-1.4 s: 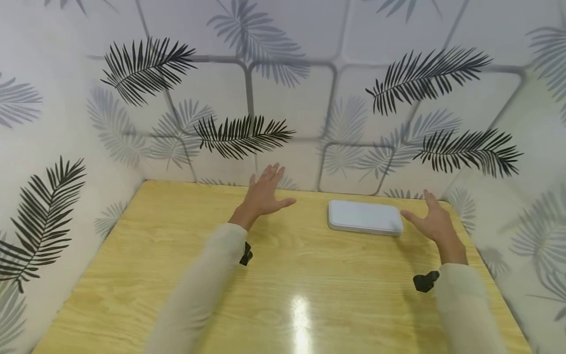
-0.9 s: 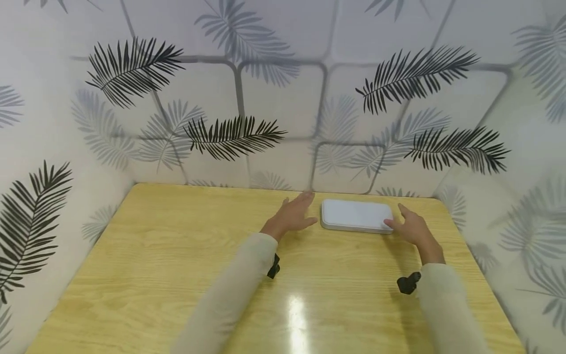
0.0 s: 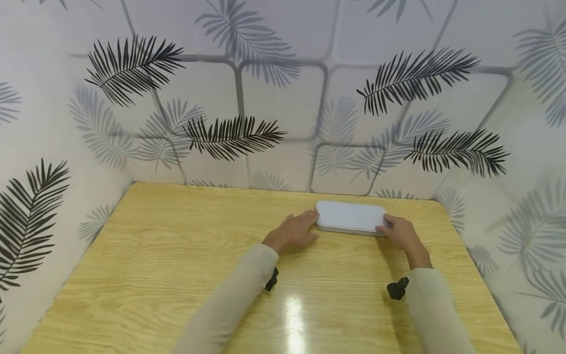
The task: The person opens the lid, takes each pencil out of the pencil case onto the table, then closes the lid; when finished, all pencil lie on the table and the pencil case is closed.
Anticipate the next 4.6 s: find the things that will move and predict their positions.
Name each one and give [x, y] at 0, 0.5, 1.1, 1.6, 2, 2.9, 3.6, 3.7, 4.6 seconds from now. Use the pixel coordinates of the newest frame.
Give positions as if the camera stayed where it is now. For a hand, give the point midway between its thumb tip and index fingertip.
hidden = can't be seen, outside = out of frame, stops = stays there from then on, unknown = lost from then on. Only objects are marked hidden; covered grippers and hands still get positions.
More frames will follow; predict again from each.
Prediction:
white hinged pencil case: [351, 217] [331, 220] [301, 228] [289, 235] [286, 237] [289, 236] [286, 236] [287, 235] [288, 225]
left hand: [317, 220] [298, 223] [270, 232] [258, 239] [256, 237] [263, 229] [261, 222] stops
right hand: [374, 217] [356, 220] [332, 228] [322, 241] [317, 237] [287, 232] [291, 224] [291, 217] unknown

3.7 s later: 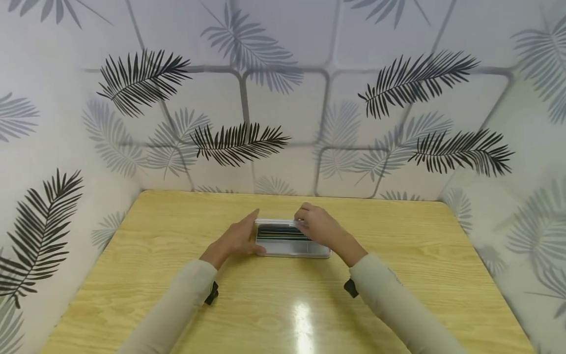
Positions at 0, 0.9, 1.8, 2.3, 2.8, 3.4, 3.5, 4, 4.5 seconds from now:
dark brown pencil: hidden hidden hidden [285, 234] [298, 208] [353, 223] [356, 229] [363, 237] [359, 237]

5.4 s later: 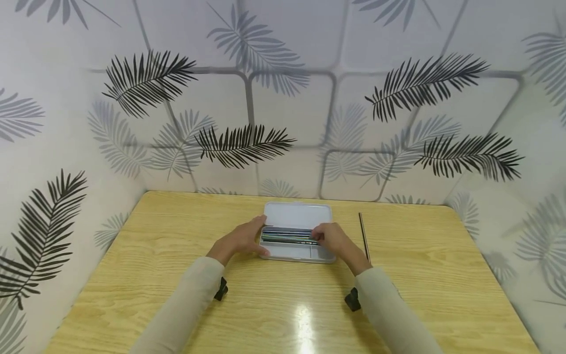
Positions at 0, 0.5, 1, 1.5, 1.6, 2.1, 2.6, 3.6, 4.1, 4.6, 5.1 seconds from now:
teal pencil: [290, 238] [315, 215] [365, 211] [376, 236] [375, 238] stops
dark blue pencil: hidden hidden hidden hidden hidden hidden hidden [291, 233] [317, 209] [359, 214] [380, 235]
right hand: [314, 235] [329, 222] [361, 222] [372, 245] [371, 246] [371, 244] [326, 226] [311, 232] [328, 221] [356, 222] [373, 238]

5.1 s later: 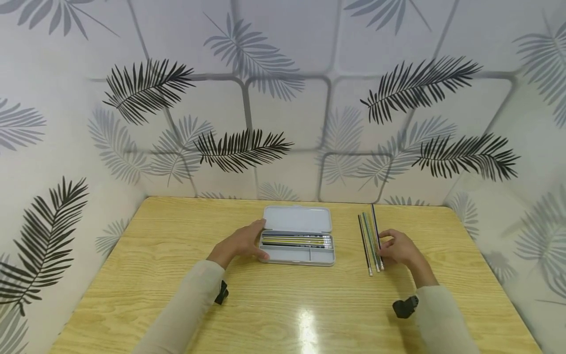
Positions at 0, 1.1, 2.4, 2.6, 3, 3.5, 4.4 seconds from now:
yellow pencil: hidden hidden [288, 241] [289, 239] [299, 220] [337, 209] [383, 241]
right hand: [372, 240] [347, 229] [310, 237] [310, 236] [318, 227] [340, 224] [379, 244]

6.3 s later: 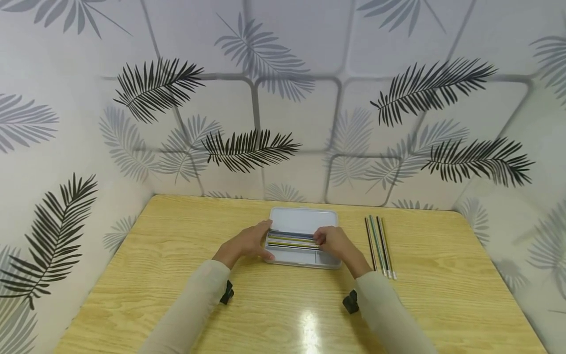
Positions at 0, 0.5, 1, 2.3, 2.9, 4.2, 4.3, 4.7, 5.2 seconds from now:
yellow pencil: [294, 244] [296, 239] [321, 219] [395, 248] stops
yellow pencil: hidden hidden hidden hidden hidden [294, 243] [295, 243] [295, 237] [322, 218]
right hand: [317, 239] [315, 238] [336, 226] [391, 249] [383, 238] [316, 240] [315, 240] [315, 237] [335, 227]

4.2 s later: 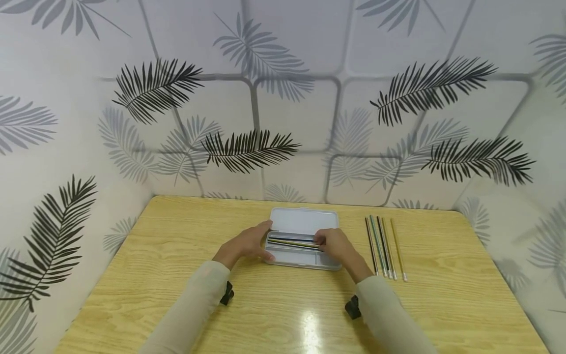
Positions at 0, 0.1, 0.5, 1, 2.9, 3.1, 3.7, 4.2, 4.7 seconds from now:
yellow pencil: [294, 244] [295, 244] [296, 238] [322, 218] [403, 250] stops
right hand: [316, 240] [315, 240] [315, 238] [336, 227] [401, 250] [389, 237] [326, 236] [317, 243] [317, 241]

